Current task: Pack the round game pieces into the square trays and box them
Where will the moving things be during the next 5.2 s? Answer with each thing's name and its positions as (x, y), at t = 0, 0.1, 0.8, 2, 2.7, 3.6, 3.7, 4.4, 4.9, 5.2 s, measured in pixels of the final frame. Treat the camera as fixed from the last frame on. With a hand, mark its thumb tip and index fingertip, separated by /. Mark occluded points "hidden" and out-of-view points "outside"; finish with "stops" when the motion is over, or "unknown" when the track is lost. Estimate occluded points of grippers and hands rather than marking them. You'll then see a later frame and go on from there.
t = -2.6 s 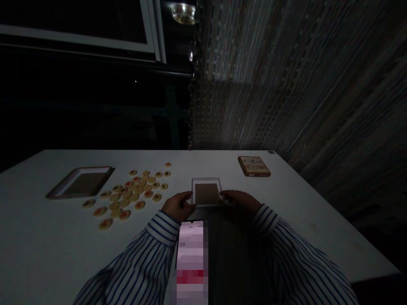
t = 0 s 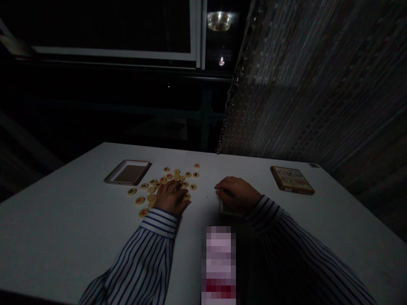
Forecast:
round wooden game piece: (187, 197) (187, 197) (188, 196) (205, 192) (226, 190) (236, 199) (237, 199) (239, 202) stops
left hand: (188, 201)/(187, 191) (188, 201)/(187, 192) (188, 200)/(187, 193) (206, 197)/(205, 187) (227, 194)/(227, 184) (235, 203)/(235, 194) (235, 203)/(236, 194) (234, 199)/(235, 196) (236, 202)/(237, 201) (237, 201)/(238, 202)
right hand: (219, 193)/(215, 189) (219, 194)/(215, 189) (220, 194)/(216, 189) (241, 192)/(235, 188) (249, 195)/(243, 191) (242, 202)/(239, 197) (242, 202)/(239, 198) (242, 203)/(239, 200) stops

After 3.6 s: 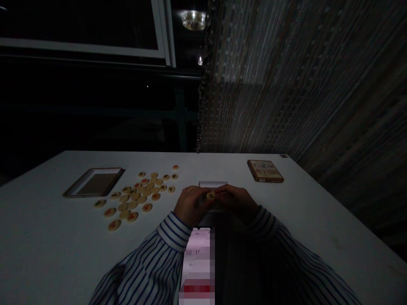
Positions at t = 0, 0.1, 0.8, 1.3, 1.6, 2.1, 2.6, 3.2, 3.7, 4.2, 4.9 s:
round wooden game piece: (211, 196) (211, 196) (213, 199) (213, 201) (213, 200) (212, 196) (211, 198) (211, 196) (212, 197) (219, 194) (218, 197)
left hand: (211, 200)/(211, 191) (212, 200)/(212, 191) (210, 196)/(211, 193) (211, 199)/(213, 197) (212, 198)/(214, 198) (210, 195)/(209, 195) (215, 200)/(212, 198) (209, 195)/(210, 196) (209, 195)/(211, 196) (199, 197)/(200, 193) (199, 201)/(199, 194)

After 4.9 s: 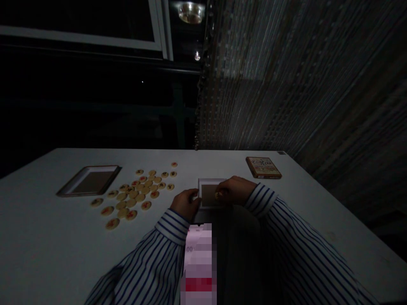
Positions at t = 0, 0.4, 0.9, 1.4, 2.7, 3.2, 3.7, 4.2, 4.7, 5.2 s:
right hand: (220, 198)/(217, 195) (221, 199)/(218, 195) (221, 201)/(218, 198) (221, 203)/(218, 199) (221, 206)/(219, 203) stops

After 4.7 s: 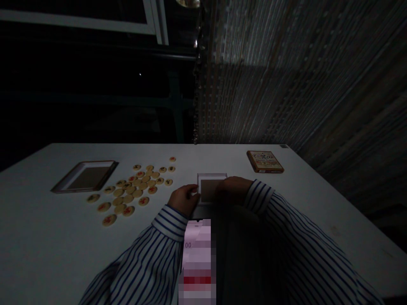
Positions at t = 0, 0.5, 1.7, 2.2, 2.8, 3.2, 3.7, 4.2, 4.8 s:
left hand: (198, 195)/(198, 187) (197, 194)/(198, 187) (198, 194)/(198, 187) (199, 196)/(199, 188) (198, 195)/(197, 187) (193, 188)/(192, 182) (182, 192)/(181, 188) (163, 213)/(165, 208) (143, 210)/(146, 206)
right hand: (221, 200)/(218, 199) (222, 199)/(217, 199) (228, 195)/(221, 191) (235, 209)/(228, 193) (234, 208)/(228, 193) (242, 184)/(239, 184) (244, 179)/(242, 180) (241, 183)/(239, 183) (228, 184)/(225, 184)

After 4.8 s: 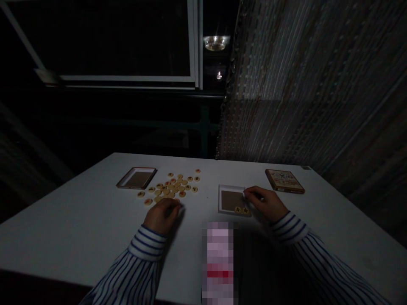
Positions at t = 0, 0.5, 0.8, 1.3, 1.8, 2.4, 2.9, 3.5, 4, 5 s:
round wooden game piece: (188, 187) hidden hidden hidden hidden hidden hidden hidden (192, 185) (211, 189)
left hand: (179, 206)/(179, 205) (185, 183)/(185, 180) (187, 185)/(188, 181) (186, 188)/(188, 184) (188, 188)/(191, 185) (188, 189)/(190, 185) (188, 187)/(190, 182) (189, 185)/(192, 180) (192, 187)/(194, 181) (211, 192)/(213, 183)
right hand: (247, 194)/(243, 195) (223, 186)/(219, 186) (217, 177)/(213, 178) (202, 181)/(199, 182) (199, 182)/(197, 183) (201, 183)/(199, 184) (203, 183)/(200, 184) (208, 180)/(205, 180) (213, 179)/(210, 179) (227, 182)/(223, 181)

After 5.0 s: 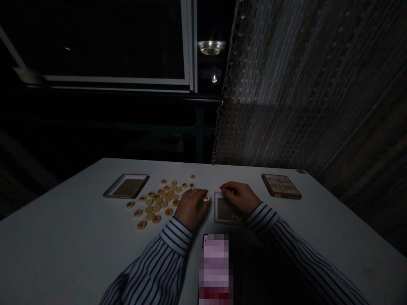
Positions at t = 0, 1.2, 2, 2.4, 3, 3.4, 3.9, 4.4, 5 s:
round wooden game piece: (206, 198) (217, 201) (218, 201) (219, 203) (218, 201) (219, 204) (219, 204) (218, 202) (218, 201)
left hand: (206, 202)/(209, 192) (218, 204)/(219, 196) (218, 204)/(218, 197) (218, 201)/(217, 198) stops
right hand: (224, 190)/(219, 190) (223, 201)/(221, 198) (222, 202)/(218, 201) (221, 203)/(217, 202) (222, 203)/(218, 198) (221, 202)/(219, 200) (221, 204)/(218, 200) (222, 204)/(218, 200) (219, 206)/(216, 199)

